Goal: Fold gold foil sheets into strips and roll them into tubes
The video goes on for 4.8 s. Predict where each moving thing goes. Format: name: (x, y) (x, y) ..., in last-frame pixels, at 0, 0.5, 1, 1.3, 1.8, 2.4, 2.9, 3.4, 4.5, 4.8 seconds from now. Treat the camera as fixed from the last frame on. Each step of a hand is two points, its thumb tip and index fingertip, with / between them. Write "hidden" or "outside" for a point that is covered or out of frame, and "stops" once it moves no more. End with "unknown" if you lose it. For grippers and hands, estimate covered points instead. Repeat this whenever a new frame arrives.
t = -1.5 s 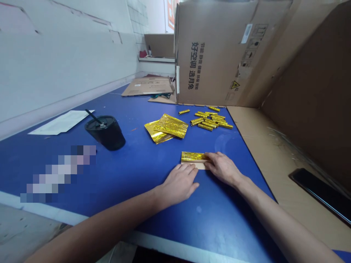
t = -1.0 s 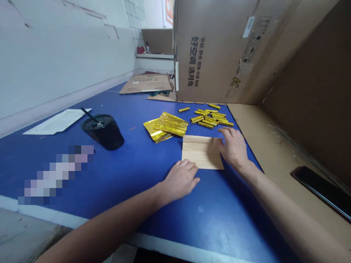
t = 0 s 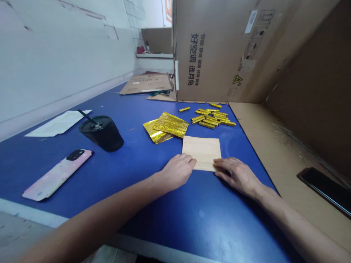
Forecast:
left hand: (191, 170)/(195, 165) (186, 161)/(195, 158) (187, 159)/(190, 160) (188, 156)/(189, 156) (188, 154)/(188, 154) (188, 154)/(188, 153) (187, 155)/(188, 152) (194, 158)/(197, 157) (216, 183)/(211, 162) (208, 184)/(201, 160)
right hand: (217, 173)/(214, 168) (219, 169)/(213, 164) (217, 160)/(215, 165) (217, 159)/(216, 163) (216, 159)/(216, 161) (216, 158)/(217, 160) (216, 158)/(217, 158) (215, 159)/(217, 159) (211, 176)/(209, 163) (210, 181)/(212, 163)

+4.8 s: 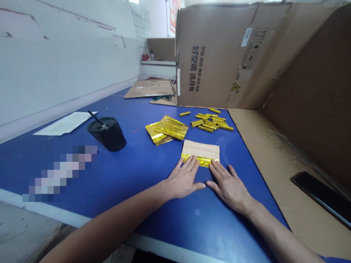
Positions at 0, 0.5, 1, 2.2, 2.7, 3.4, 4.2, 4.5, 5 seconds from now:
gold foil sheet with tan paper backing: (200, 154) (206, 159) (208, 163) (205, 171) (205, 173) (207, 173) (199, 171) (199, 172) (204, 171)
left hand: (205, 185)/(199, 162) (199, 169)/(192, 151) (204, 168)/(196, 149) (194, 181)/(198, 172) (201, 181)/(195, 171) (201, 188)/(199, 168) (210, 196)/(202, 165) (195, 199)/(193, 170) (197, 206)/(196, 175)
right hand: (207, 182)/(209, 165) (194, 205)/(199, 178) (189, 218)/(194, 183) (197, 164)/(194, 153) (199, 167)/(204, 155) (193, 173)/(194, 162) (201, 176)/(204, 160) (205, 171)/(206, 157) (188, 182)/(188, 165)

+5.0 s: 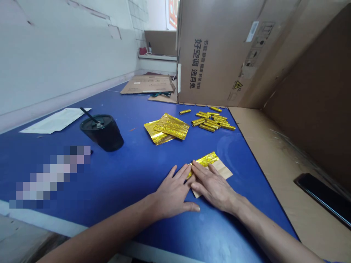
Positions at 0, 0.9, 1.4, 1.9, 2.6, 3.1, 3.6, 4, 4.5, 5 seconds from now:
gold foil sheet with tan paper backing: (207, 173) (201, 168) (205, 176) (204, 176) (201, 164) stops
left hand: (200, 210)/(199, 176) (217, 182)/(209, 164) (203, 205)/(196, 178) (198, 194)/(195, 177) (190, 167)/(187, 168) (190, 163)/(185, 164) (190, 165)/(185, 163) (190, 165)/(186, 163) (190, 165)/(186, 162) (191, 170)/(192, 164)
right hand: (191, 185)/(190, 166) (209, 173)/(210, 158) (210, 165)/(213, 155) (210, 173)/(209, 159) (218, 170)/(213, 173) (214, 168)/(213, 171) (214, 168)/(213, 171) (213, 168)/(213, 170) (213, 168)/(214, 170) (215, 167)/(207, 160)

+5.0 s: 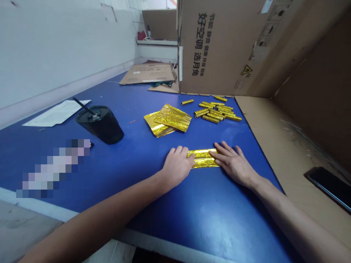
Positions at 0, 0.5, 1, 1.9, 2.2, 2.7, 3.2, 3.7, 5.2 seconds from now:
gold foil sheet with tan paper backing: (201, 159) (205, 163) (205, 163) (203, 164) (203, 165) (203, 165) (203, 165) (204, 164) (210, 178)
left hand: (193, 162)/(194, 157) (198, 173)/(206, 166) (196, 175)/(206, 171) (197, 175)/(207, 170) (199, 177)/(207, 170) (204, 182)/(208, 170) (205, 198)/(210, 172) (203, 205)/(208, 175) (220, 235)/(218, 195)
right hand: (218, 160)/(210, 153) (219, 159)/(209, 153) (219, 159)/(209, 152) (217, 161)/(212, 146) unknown

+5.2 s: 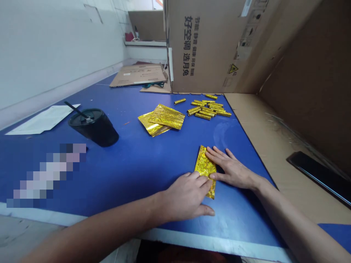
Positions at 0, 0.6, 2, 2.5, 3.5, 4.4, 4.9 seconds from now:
gold foil sheet with tan paper backing: (206, 170) (206, 171) (206, 169) (205, 170) (204, 168) (205, 169) (206, 163)
left hand: (217, 219)/(213, 184) (208, 212)/(210, 182) (209, 230)/(218, 197) (208, 230)/(215, 195) (218, 250)/(219, 188) (223, 250)/(221, 187) (220, 217)/(217, 167)
right hand: (211, 176)/(205, 153) (211, 176)/(205, 152) (206, 165)/(200, 148) (195, 159)/(192, 143) (194, 154)/(192, 138) (187, 159)/(185, 143) (189, 144)/(190, 131)

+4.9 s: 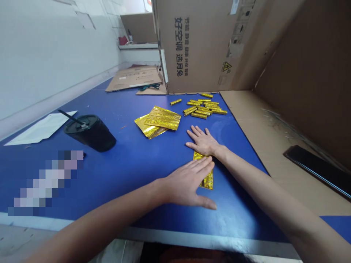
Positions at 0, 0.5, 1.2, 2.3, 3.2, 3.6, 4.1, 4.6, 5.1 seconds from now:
gold foil sheet with tan paper backing: (203, 162) (207, 168) (209, 167) (205, 162) stops
left hand: (217, 216)/(214, 166) (217, 224)/(217, 176) (217, 223)/(216, 177) (216, 228)/(214, 178) (210, 207)/(210, 170) (205, 207)/(211, 177) (206, 211)/(214, 179) (209, 206)/(212, 172) (209, 205)/(213, 173)
right hand: (186, 144)/(187, 131) (186, 152)/(184, 134) (185, 168)/(182, 148) (179, 142)/(181, 129) (206, 161)/(198, 151) (205, 163)/(199, 148) unknown

